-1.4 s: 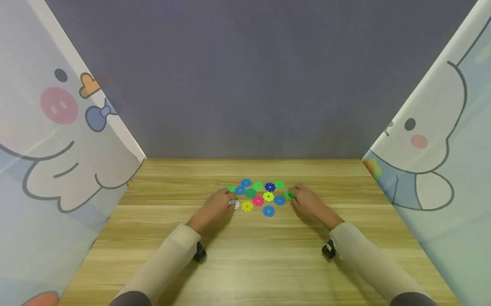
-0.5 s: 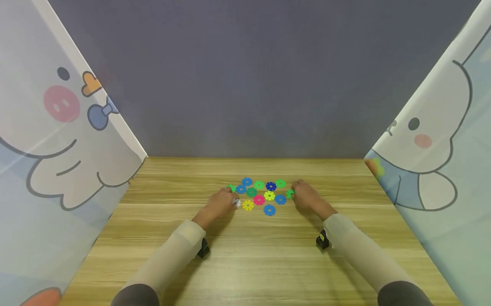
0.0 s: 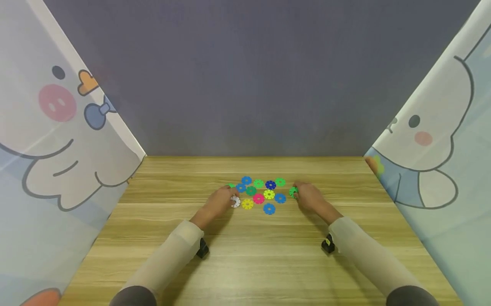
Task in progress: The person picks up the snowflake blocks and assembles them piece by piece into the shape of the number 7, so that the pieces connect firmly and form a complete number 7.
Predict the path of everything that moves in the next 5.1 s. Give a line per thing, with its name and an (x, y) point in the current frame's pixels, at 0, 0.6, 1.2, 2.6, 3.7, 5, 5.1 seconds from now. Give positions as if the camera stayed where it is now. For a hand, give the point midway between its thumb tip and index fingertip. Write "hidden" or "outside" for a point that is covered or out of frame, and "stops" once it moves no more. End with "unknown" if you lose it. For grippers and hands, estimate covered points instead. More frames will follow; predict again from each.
white snowflake block: (236, 202) (244, 202) (254, 206) (257, 207) stops
green snowflake block: (293, 191) (290, 198) (275, 202) (266, 204) stops
left hand: (235, 204) (244, 203) (253, 207) (257, 207) stops
right hand: (295, 194) (290, 198) (275, 203) (265, 209) (267, 207) (265, 209) (265, 210)

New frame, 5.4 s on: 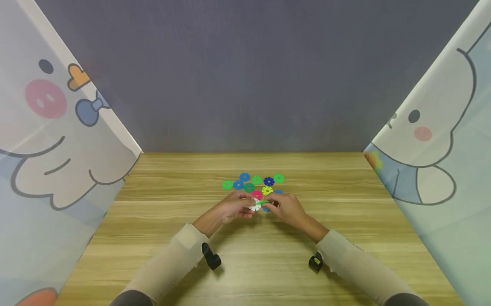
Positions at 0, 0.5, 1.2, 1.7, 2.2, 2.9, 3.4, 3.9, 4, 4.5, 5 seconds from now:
white snowflake block: (255, 205) (254, 202) (251, 205) (246, 204) stops

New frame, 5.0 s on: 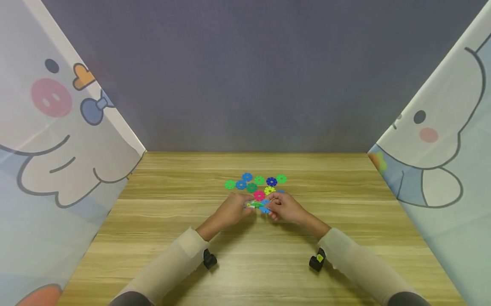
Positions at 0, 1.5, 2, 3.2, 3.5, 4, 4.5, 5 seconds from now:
blue snowflake block: (282, 192) hidden hidden (281, 195) (281, 196) (277, 201) stops
right hand: (265, 208) (267, 205) (275, 197) (283, 197) (282, 201) (277, 207) (276, 211) (275, 210)

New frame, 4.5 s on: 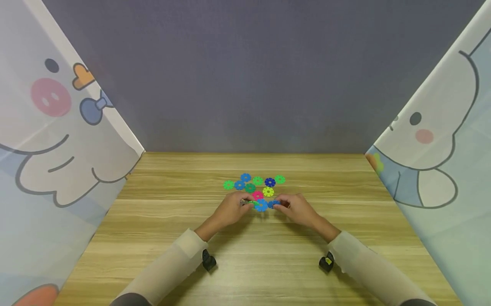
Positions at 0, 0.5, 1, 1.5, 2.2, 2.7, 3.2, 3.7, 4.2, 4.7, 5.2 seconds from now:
neon yellow snowflake block: (269, 191) (269, 191) (269, 191) (269, 191) (269, 191) (269, 191) (268, 192) (267, 191) (268, 191) (271, 193) (275, 198)
right hand: (274, 211) (273, 210) (272, 207) (271, 208) (267, 210) (268, 199) (269, 194) (269, 195) (270, 195) (272, 195) (277, 200)

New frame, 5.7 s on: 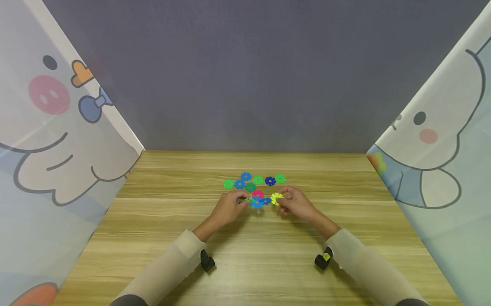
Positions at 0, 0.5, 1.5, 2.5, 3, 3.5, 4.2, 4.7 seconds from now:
white snowflake block: (241, 200) (241, 200) (241, 199) (247, 213) (248, 230) (250, 243) stops
green snowflake block: (250, 200) (250, 199) (251, 197) (254, 208) (253, 221) (253, 232) stops
blue snowflake block: (257, 202) (257, 202) (257, 199) (261, 203) (258, 214) (256, 223) (252, 224) (252, 223)
blue snowflake block: (266, 201) (266, 199) (266, 197) (267, 199) (261, 206) (258, 214) (254, 214) (254, 214)
neon yellow snowflake block: (277, 199) (275, 198) (274, 197) (274, 195) (264, 200) (260, 207) (256, 207) (255, 206)
right hand: (278, 200) (275, 199) (274, 197) (275, 193) (264, 197) (259, 203) (275, 183) (281, 177)

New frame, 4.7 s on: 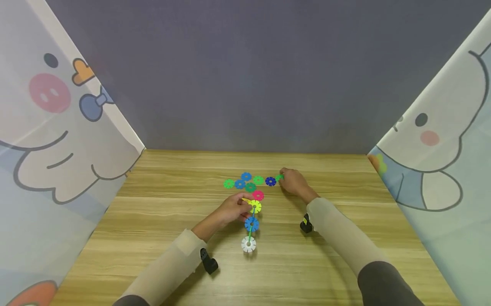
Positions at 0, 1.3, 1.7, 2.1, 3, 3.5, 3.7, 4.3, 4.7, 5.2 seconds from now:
green snowflake block: (280, 178) (272, 190) (269, 201) (267, 203) (263, 206) (259, 206) stops
right hand: (281, 178) (273, 195) (269, 208) (267, 210) (260, 208) (257, 211) (258, 212) (266, 194) (270, 184) (270, 183)

